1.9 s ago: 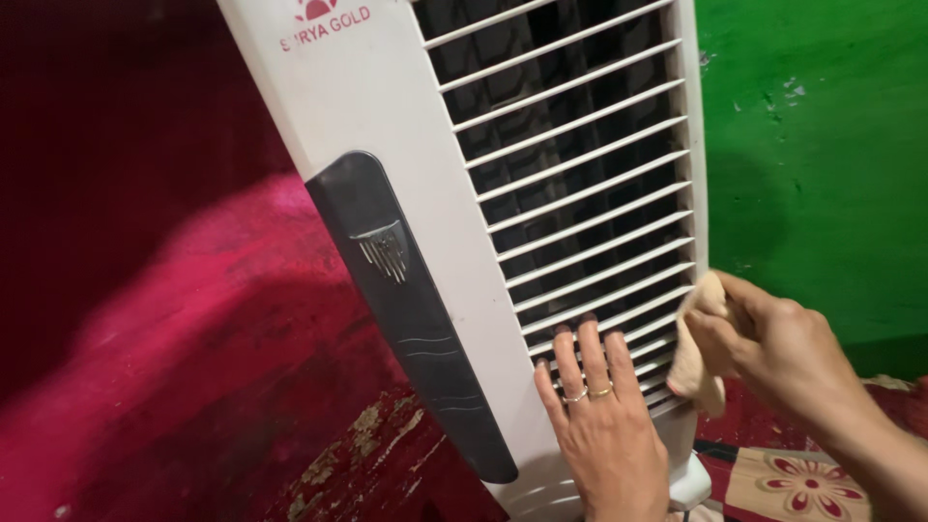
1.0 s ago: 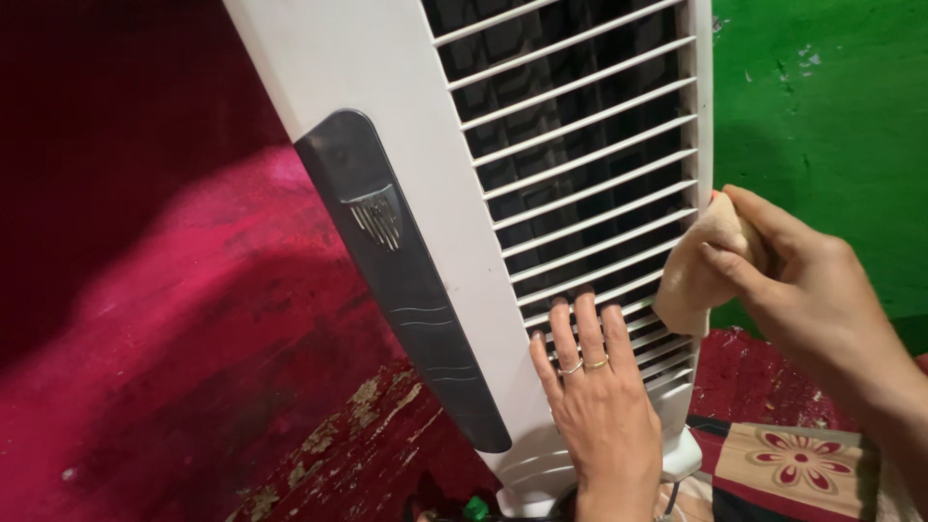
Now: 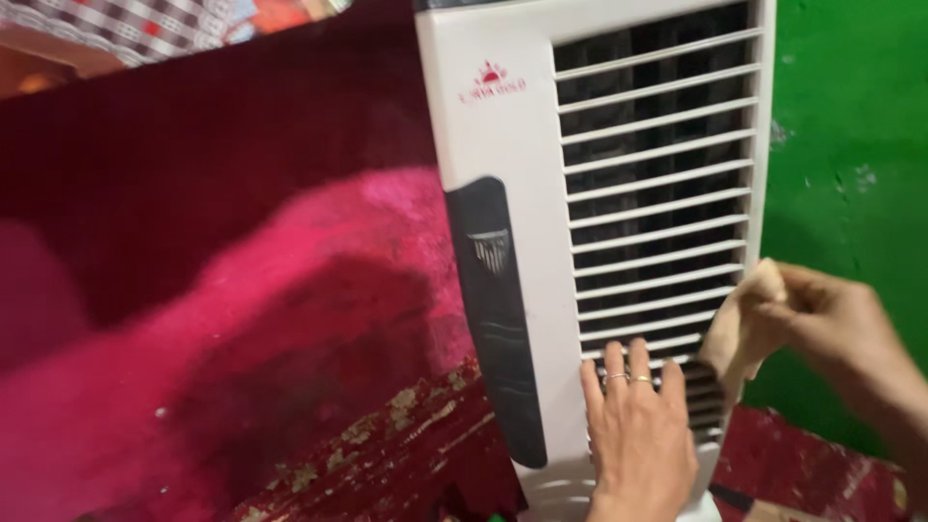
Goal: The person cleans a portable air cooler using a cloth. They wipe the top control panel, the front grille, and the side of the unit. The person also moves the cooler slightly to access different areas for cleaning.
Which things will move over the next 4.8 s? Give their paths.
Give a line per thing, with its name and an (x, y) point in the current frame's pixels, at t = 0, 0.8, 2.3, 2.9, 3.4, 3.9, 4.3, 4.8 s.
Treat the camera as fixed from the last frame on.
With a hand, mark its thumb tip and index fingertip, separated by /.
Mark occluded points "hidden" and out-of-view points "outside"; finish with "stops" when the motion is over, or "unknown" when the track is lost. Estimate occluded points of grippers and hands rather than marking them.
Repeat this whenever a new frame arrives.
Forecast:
peach cleaning cloth: (741, 328) (817, 385) (740, 186) (660, 218) (688, 226) (733, 218) (619, 248) (794, 275)
left hand: (673, 423)/(666, 365) (675, 310)/(704, 208) (691, 327)/(671, 242) (591, 319)/(576, 269) (573, 314)/(578, 260) (461, 162)/(459, 98) outside outside
right hand: (761, 305)/(766, 268) (787, 353)/(822, 317) (713, 220)/(725, 178) (674, 278)/(657, 209) (706, 263)/(686, 197) (755, 249)/(754, 194) (648, 335)/(603, 251) (841, 330)/(805, 241)

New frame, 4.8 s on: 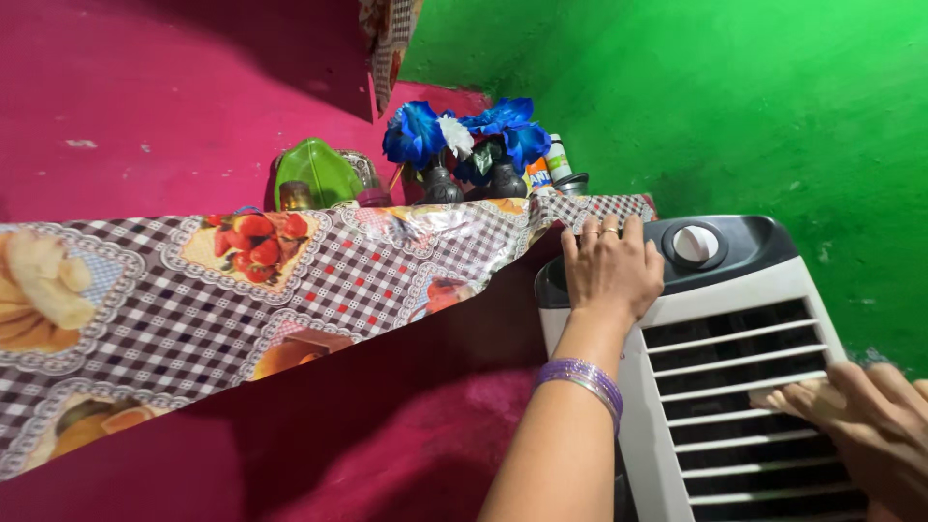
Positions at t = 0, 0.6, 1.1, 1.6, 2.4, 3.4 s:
peach cleaning cloth: (786, 397) (663, 374) (729, 353) (647, 466) (721, 460) (754, 447)
left hand: (652, 244)/(633, 227) (606, 234)/(594, 225) (598, 233)/(587, 218) (593, 229)/(580, 212) (593, 226)/(580, 209) (591, 220)/(575, 195)
right hand: (830, 434)/(783, 376) (658, 415)/(656, 382) (762, 380)/(712, 342) (627, 390)/(616, 351) (710, 409)/(713, 346) (679, 378)/(661, 345)

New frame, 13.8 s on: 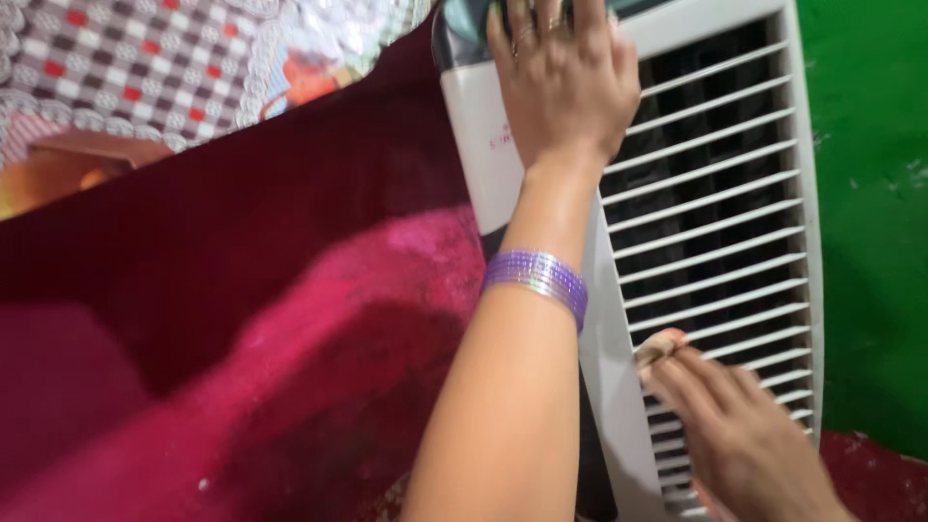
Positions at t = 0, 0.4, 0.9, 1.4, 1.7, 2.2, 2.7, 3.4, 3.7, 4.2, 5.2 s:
peach cleaning cloth: (660, 351) (778, 329) (745, 520) (794, 303) (818, 316) (863, 341) (791, 342) (859, 306) (797, 342) (607, 352) (560, 346)
left hand: (610, 17)/outside (715, 228)/(704, 147) (755, 274)/(706, 167) (687, 216)/(715, 149) (685, 217)/(709, 151) (687, 211)/(715, 140) (743, 245)/(737, 181) (777, 315)/(757, 333) (822, 344)/(797, 325) (615, 383)/(598, 340) (619, 354)/(563, 319)
right hand: (704, 423)/(662, 365) (792, 344)/(753, 335) (704, 421)/(690, 390) (790, 364)/(766, 303) (646, 459)/(632, 418) (788, 332)/(791, 293) (782, 296)/(791, 264) (830, 264)/(801, 248) (793, 292)/(763, 282) (709, 367)/(699, 335) (564, 73)/(552, 35)

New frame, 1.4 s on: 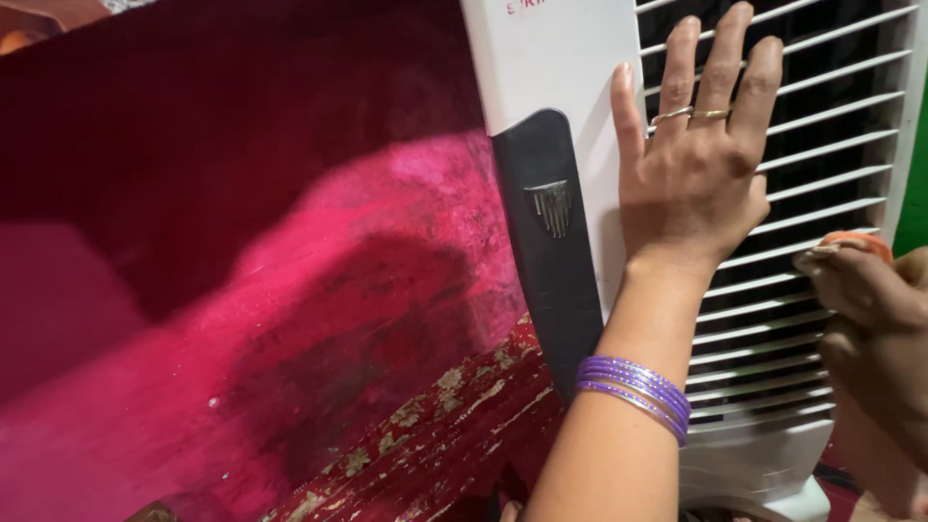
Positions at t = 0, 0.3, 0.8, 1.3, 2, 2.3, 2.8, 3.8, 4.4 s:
peach cleaning cloth: (848, 252) (878, 268) outside (841, 294) outside (852, 288) (603, 290) (560, 295) (502, 74)
left hand: (723, 140)/(768, 42) (720, 140)/(761, 46) (724, 131)/(771, 26) (792, 168)/(795, 78) (831, 249)/(800, 277) (890, 285)/(857, 265) (610, 326)/(594, 278) (626, 305)/(564, 264) (614, 44)/outside
right hand: (834, 325)/(813, 252) (649, 423)/(638, 379) (837, 287)/(846, 240) (837, 237)/(853, 198) (910, 191)/(870, 176) (855, 227)/(813, 219) (732, 321)/(724, 284) outside outside

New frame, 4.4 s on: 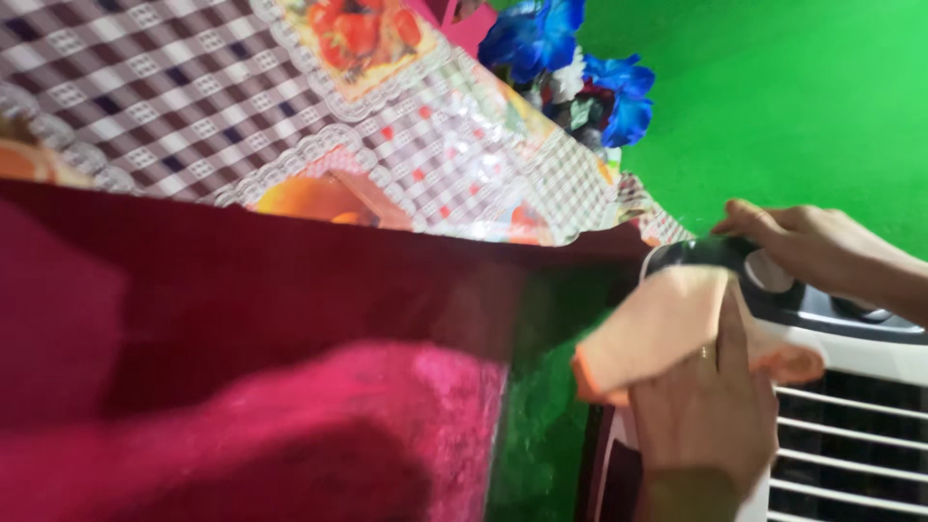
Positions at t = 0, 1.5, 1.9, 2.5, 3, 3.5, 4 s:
peach cleaning cloth: (670, 331) (680, 157) (672, 162) (582, 222) (749, 172) (754, 182) (702, 179)
white and grey air cooler: (783, 413) (717, 326) (764, 320) (779, 351) (879, 402) (887, 409) (826, 395)
left hand: (773, 364)/(719, 285) (673, 166)/(639, 173) (677, 165)/(640, 191) (717, 196)/(689, 184) (763, 185)/(708, 217) (780, 188)/(740, 187) (716, 195)/(673, 198)
right hand: (745, 218)/(729, 233) (693, 158)/(691, 182) (692, 162)/(694, 196) (701, 171)/(694, 192) (787, 192)/(772, 223) (753, 186)/(738, 219) (778, 182)/(755, 219)

